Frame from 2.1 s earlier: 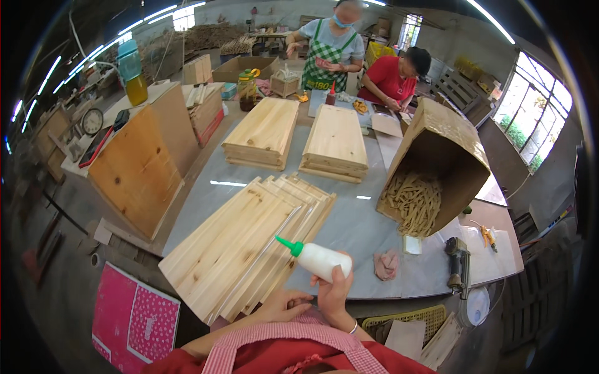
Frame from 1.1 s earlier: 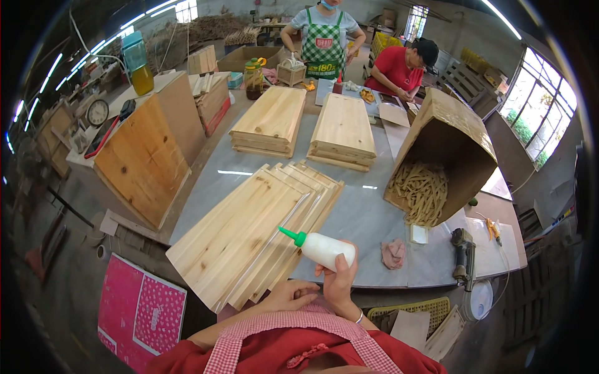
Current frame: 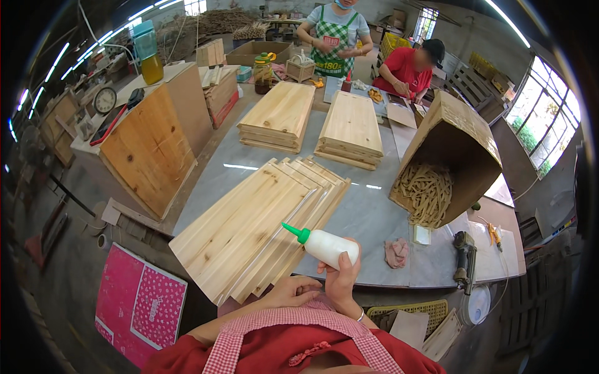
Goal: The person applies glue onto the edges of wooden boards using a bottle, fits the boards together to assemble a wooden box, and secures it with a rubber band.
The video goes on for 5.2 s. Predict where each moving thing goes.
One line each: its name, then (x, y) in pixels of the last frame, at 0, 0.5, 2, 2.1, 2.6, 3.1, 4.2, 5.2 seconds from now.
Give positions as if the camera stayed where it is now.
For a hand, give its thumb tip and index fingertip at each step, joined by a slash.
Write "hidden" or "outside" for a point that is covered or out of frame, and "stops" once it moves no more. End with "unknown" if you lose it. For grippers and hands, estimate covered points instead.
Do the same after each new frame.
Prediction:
white glue bottle with green nozzle: (328, 247) (327, 248) (329, 240) (339, 240) (365, 242) (308, 207) (246, 205) (240, 210)
left hand: (316, 295)/(319, 287) (317, 296)/(321, 287) (76, 351)/(107, 361) (91, 319)/(117, 335) (335, 50)/(343, 46) (317, 221)/(315, 201) (258, 212)/(250, 199) (253, 218)/(246, 205)
right hand: (344, 253)/(342, 241) (343, 254)/(342, 241) (352, 247)/(346, 235) (359, 246)/(354, 235) (379, 249)/(376, 240) (329, 217)/(324, 205) (223, 96)/(226, 95) (335, 180)/(337, 183)

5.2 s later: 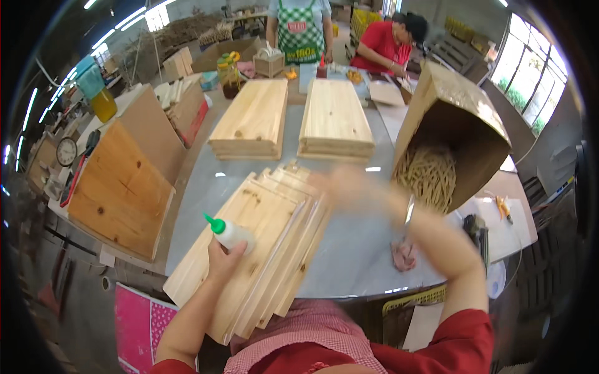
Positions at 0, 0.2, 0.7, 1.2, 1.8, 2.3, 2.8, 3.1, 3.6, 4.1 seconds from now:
white glue bottle with green nozzle: (231, 235) (238, 229) (241, 225) (241, 225) (235, 224) (239, 229) (231, 225) (238, 229) (244, 222) (239, 223)
left hand: (247, 242)/(238, 227) (252, 237)/(242, 223) (253, 233)/(242, 220) (253, 233)/(243, 220) (248, 234)/(238, 220) (252, 238)/(242, 223) (254, 225)/(247, 211) (253, 235)/(244, 221) stops
right hand: (332, 191)/(335, 191) (327, 273)/(335, 271) (345, 282)/(353, 291) (345, 283)/(353, 291) (283, 143)/(297, 131) (334, 273)/(345, 274) (367, 122)/(375, 119) (382, 164)/(393, 163) (373, 209)/(376, 211) (343, 271)/(349, 276)

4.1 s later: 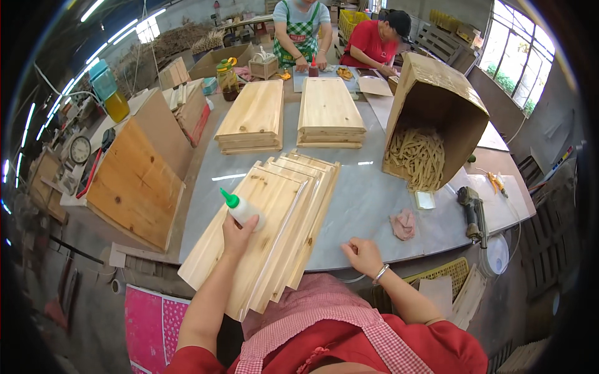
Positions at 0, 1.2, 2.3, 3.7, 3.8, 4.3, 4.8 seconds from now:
right hand: (343, 247)/(350, 252) (338, 254)/(346, 259) (340, 253)/(347, 259) (338, 72)/(340, 62) (331, 101)/(335, 78) (351, 245)/(354, 234) (348, 257)/(352, 245)

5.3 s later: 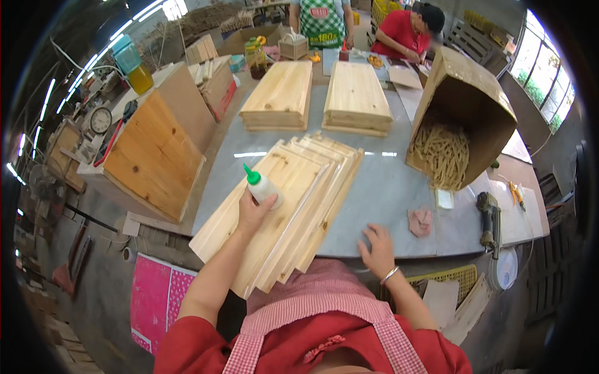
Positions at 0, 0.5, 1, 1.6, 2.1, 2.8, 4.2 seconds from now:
white glue bottle with green nozzle: (263, 189) (262, 191) (273, 197) (389, 196) (422, 180) (398, 197) (383, 183)
left hand: (274, 197)/(264, 184) (273, 198)/(263, 185) (284, 204)/(281, 191) (346, 256)/(355, 245) (362, 265)/(367, 257) (359, 271)/(362, 255) (204, 305)/(213, 304)
right hand: (363, 243)/(368, 230) (413, 212)/(421, 201) (384, 217)/(393, 200) (398, 212)/(416, 184) (426, 194)/(420, 191) (415, 204)/(414, 195) (390, 185)/(397, 178)

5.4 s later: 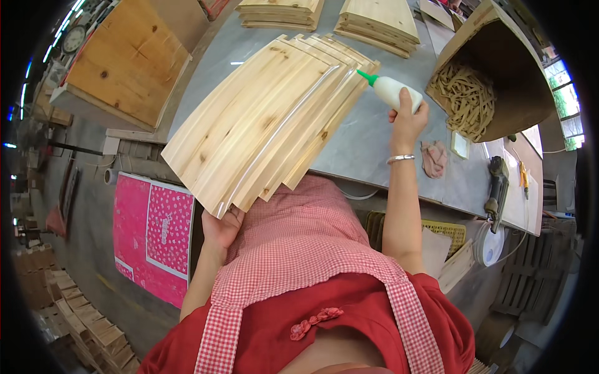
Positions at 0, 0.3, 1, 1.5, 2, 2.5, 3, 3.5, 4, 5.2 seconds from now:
white glue bottle with green nozzle: (394, 93) (390, 81) (390, 81) (388, 79) (388, 78) (386, 82) (387, 82) (382, 80) (385, 83) (387, 83)
right hand: (404, 89)/(408, 96) (397, 76)/(404, 86) (395, 76)/(404, 85) (391, 77)/(404, 84) (387, 74)/(402, 81) (383, 80)/(398, 84) (380, 83)/(397, 83) (380, 83)/(396, 85) (386, 81)/(397, 86) (389, 80)/(397, 87)

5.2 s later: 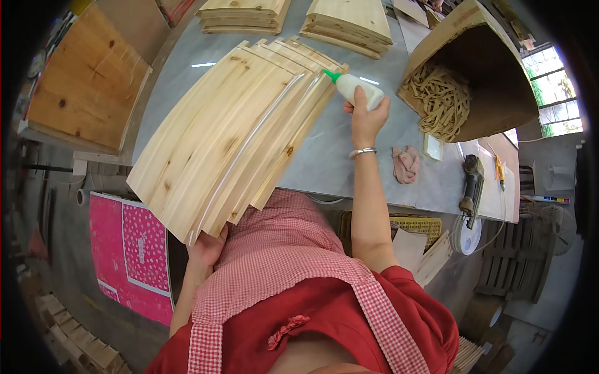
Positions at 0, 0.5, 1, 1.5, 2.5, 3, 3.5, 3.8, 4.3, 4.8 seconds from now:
white glue bottle with green nozzle: (357, 90) (349, 89) (357, 83) (356, 89) (358, 69) (358, 75) (357, 63) (360, 62) (357, 88) (341, 113)
right hand: (359, 87)/(368, 93) (352, 91)/(370, 92) (349, 86)/(375, 81) (351, 90)/(371, 89) (354, 64)/(369, 69) (354, 69)/(370, 76) (355, 54)/(368, 64) (359, 54)/(367, 64) (352, 86)/(366, 90) (338, 116)/(358, 110)

